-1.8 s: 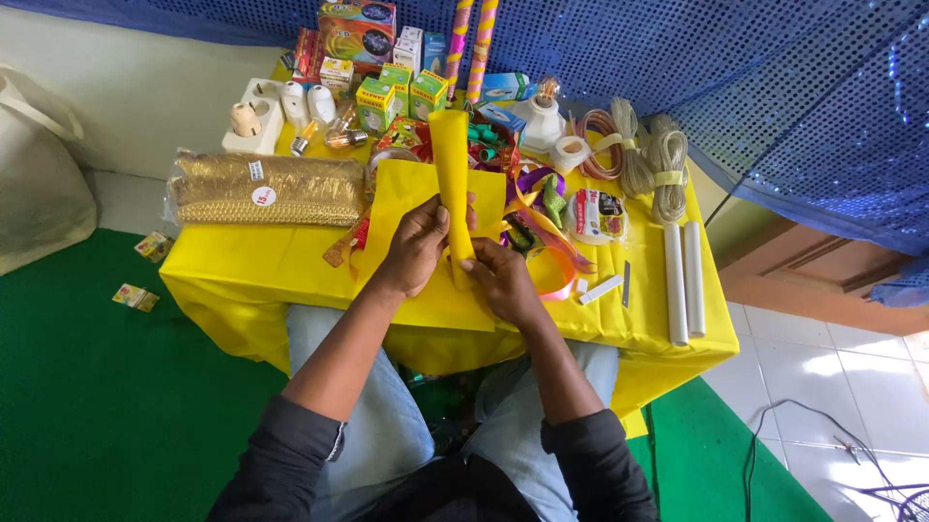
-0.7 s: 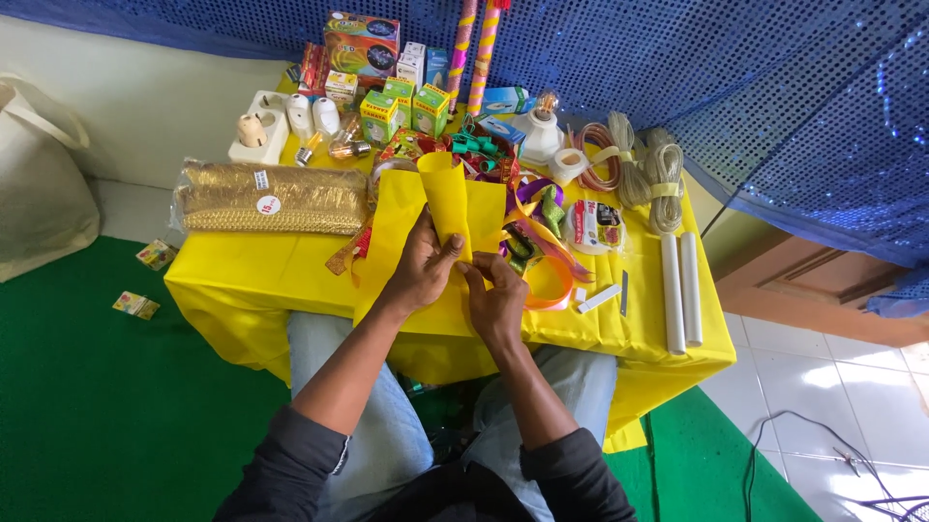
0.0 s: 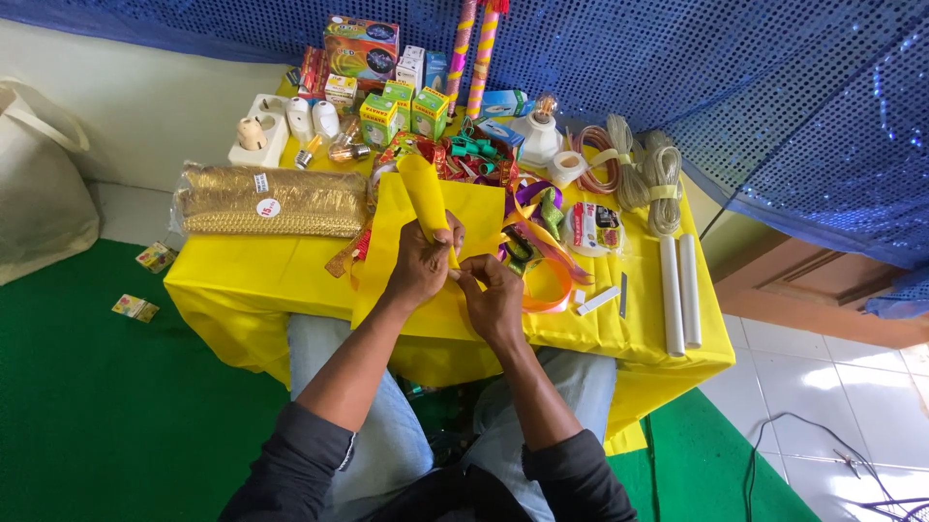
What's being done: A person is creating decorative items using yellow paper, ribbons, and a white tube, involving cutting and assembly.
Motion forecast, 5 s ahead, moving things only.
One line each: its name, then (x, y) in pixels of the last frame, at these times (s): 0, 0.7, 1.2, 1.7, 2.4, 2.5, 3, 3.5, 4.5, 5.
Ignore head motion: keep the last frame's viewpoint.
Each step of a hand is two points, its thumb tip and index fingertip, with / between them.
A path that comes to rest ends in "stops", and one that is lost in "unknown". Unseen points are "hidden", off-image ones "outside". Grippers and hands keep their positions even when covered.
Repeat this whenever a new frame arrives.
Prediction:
curled yellow paper sheet: (434, 219) (432, 223) (436, 222) (437, 230) (445, 221) (445, 220) (428, 217) (420, 213) (380, 209) (338, 207)
flat yellow paper sheet: (430, 255) (430, 255) (430, 255) (430, 255) (430, 255) (430, 255) (430, 255) (430, 255) (423, 265) (442, 235)
left hand: (447, 229)/(456, 243) (424, 200)/(463, 219) (419, 209)/(452, 217) (417, 232)/(455, 232) (453, 243)/(467, 219) (458, 236)/(464, 218) (445, 217)/(447, 209) (423, 204)/(436, 217) (370, 188)/(393, 208) (320, 188)/(353, 206)
right hand: (456, 270)/(458, 268) (450, 280)/(443, 280) (447, 283)/(446, 277) (461, 267)/(451, 280) (463, 273)/(451, 285) (461, 273)/(450, 285) (443, 285)/(438, 264) (457, 270)/(460, 240) (479, 283)/(491, 275) (489, 236)/(495, 222)

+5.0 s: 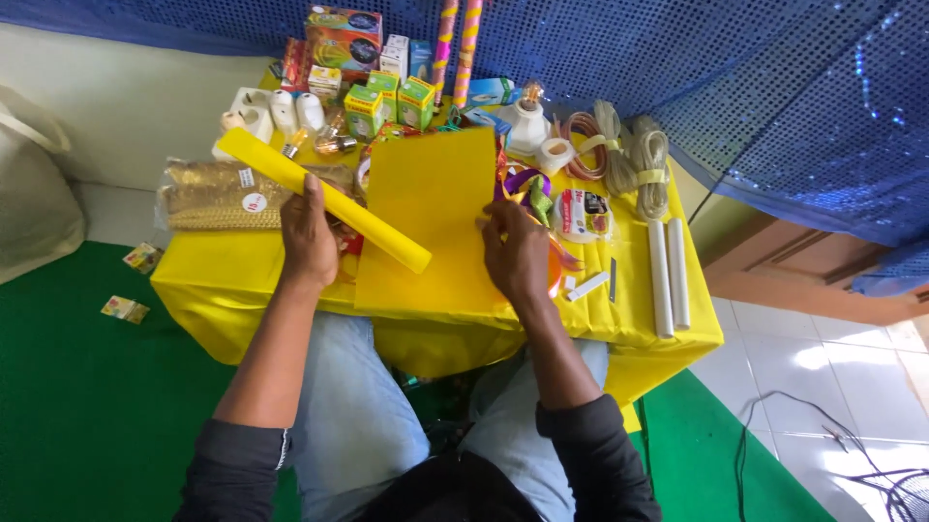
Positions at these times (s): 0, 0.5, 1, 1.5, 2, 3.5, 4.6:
curled yellow paper sheet: (325, 199) (316, 194) (364, 223) (434, 261) (424, 266) (427, 273) (427, 273)
flat yellow paper sheet: (431, 223) (649, 188) (626, 233) stops
yellowish tape roll: (384, 175) (384, 175) (384, 175) (384, 175) (384, 175) (386, 177) (452, 224)
thin metal cutter blade: (611, 280) (611, 280) hidden hidden hidden hidden (484, 280)
left hand: (306, 180)/(340, 197) (299, 172)/(330, 195) (370, 198)/(373, 227) (456, 243)/(432, 240) (440, 238)/(417, 240) (393, 207)/(390, 194) (434, 240)/(435, 236)
right hand: (479, 223)/(484, 209) (714, 205)/(711, 206) (682, 226)/(708, 209) (542, 281)/(542, 272) (500, 298)/(495, 293) (616, 304)/(612, 307) (501, 276)/(500, 274)

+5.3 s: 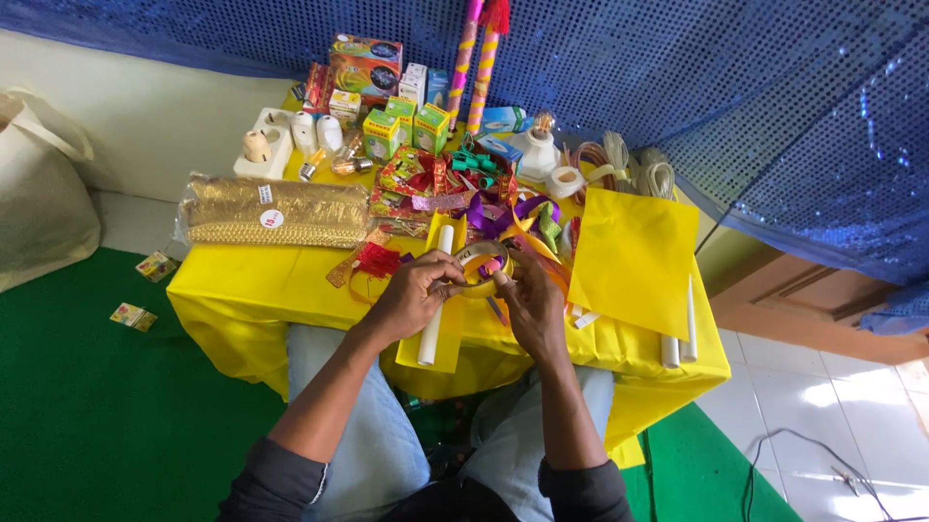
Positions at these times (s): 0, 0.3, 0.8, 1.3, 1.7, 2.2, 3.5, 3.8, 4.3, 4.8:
left hand: (459, 285)/(462, 285) (468, 290)/(465, 286) (477, 293)/(481, 263) (479, 299)/(490, 283) (477, 289)/(480, 287) (467, 270)/(466, 273) (466, 278)/(471, 292) (464, 282)/(470, 297) (490, 280)/(488, 268) (485, 279)/(478, 288)
right hand: (499, 274)/(511, 250) (498, 270)/(511, 243) (512, 260)/(514, 239) (519, 256)/(517, 245) (510, 264)/(510, 248) (472, 305)/(504, 250) (486, 297)/(501, 253) (486, 296)/(496, 258) (491, 296)/(507, 257) (484, 298)/(498, 261)

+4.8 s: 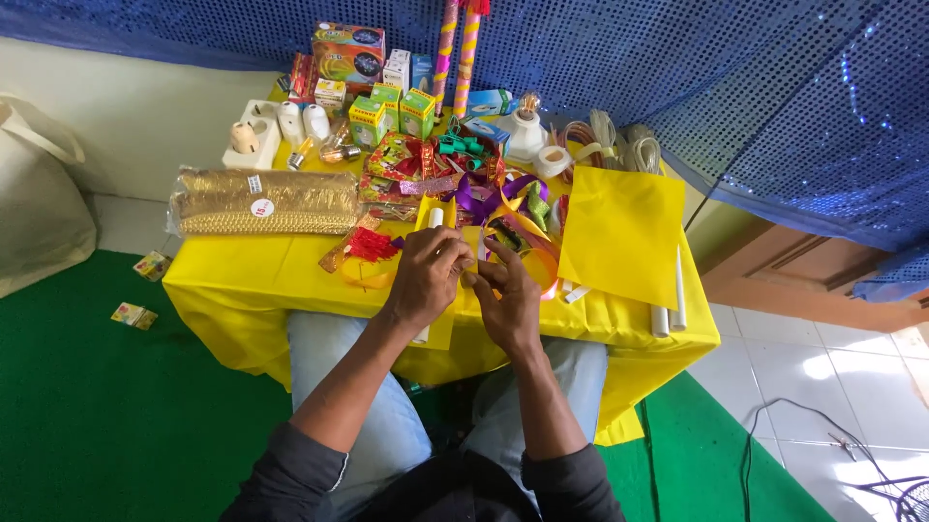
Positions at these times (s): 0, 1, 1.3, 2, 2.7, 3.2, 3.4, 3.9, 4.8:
yellowish tape roll: (473, 254) (454, 232) (444, 233) (446, 241) (449, 244) (449, 245) (450, 247) (462, 261) (481, 276)
thin metal cutter blade: (484, 281) (484, 281) (482, 278) (485, 281) (487, 280) (480, 294) (477, 299) (511, 276) (497, 283)
left hand: (474, 255)/(468, 264) (460, 244)/(470, 246) (449, 244)/(455, 243) (444, 249)/(458, 245) (443, 250)/(458, 248) (447, 248)/(464, 247) (449, 249)/(466, 248) (461, 259)/(473, 244) (470, 272)/(480, 268)
right hand: (474, 275)/(486, 238) (507, 262)/(509, 248) (492, 295)/(487, 284) (507, 298)/(493, 283) (508, 302)/(492, 287) (489, 323)/(477, 309) (495, 330)/(480, 315) (536, 284)/(524, 275) (508, 285)/(507, 277)

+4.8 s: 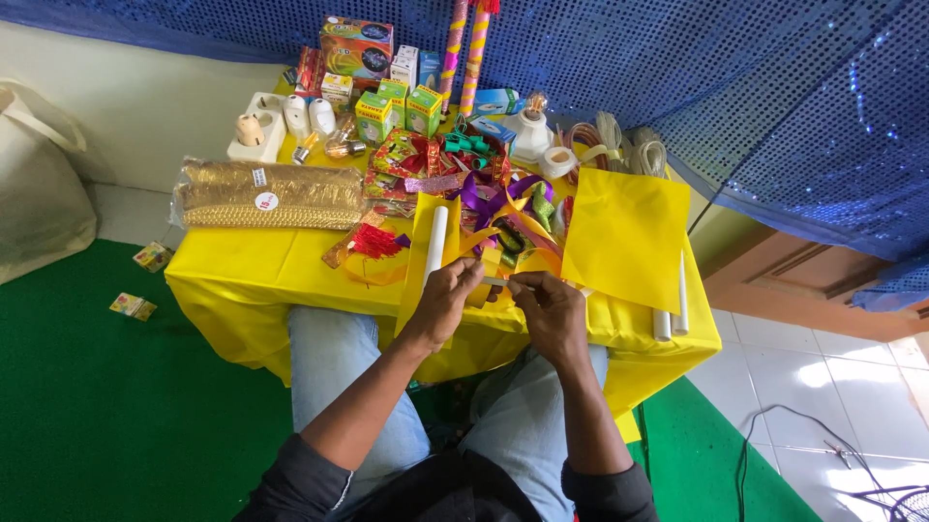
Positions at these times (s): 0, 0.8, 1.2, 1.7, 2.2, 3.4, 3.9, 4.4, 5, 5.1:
left hand: (473, 271)/(483, 267) (470, 265)/(481, 272) (496, 277)/(494, 289) (498, 285)/(502, 283) (497, 287)/(503, 280) (484, 274)/(490, 277) (487, 279)/(496, 268) (508, 298)/(504, 280) (492, 273)/(489, 275) (482, 270)/(482, 270)
right hand: (511, 284)/(510, 276) (506, 294)/(502, 298) (502, 301)/(496, 305) (504, 297)/(496, 303) (502, 302)/(494, 311) (501, 296)/(491, 308) (513, 292)/(502, 301) (516, 283)/(502, 290) stops

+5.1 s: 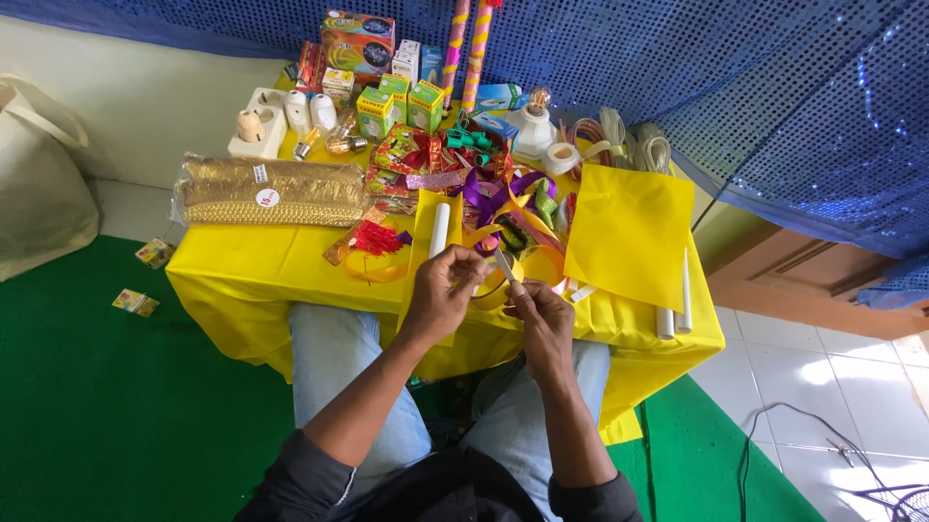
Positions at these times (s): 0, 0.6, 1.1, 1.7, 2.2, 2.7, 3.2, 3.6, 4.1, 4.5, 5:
left hand: (485, 267)/(485, 267) (404, 236)/(406, 231) (369, 295)/(373, 292) (375, 305)/(377, 296) (424, 302)/(428, 280) (498, 307)/(504, 277) (498, 309)/(502, 284) (493, 296)/(503, 288) (493, 293)/(492, 300) (494, 299)/(496, 307) (506, 301)/(504, 293)

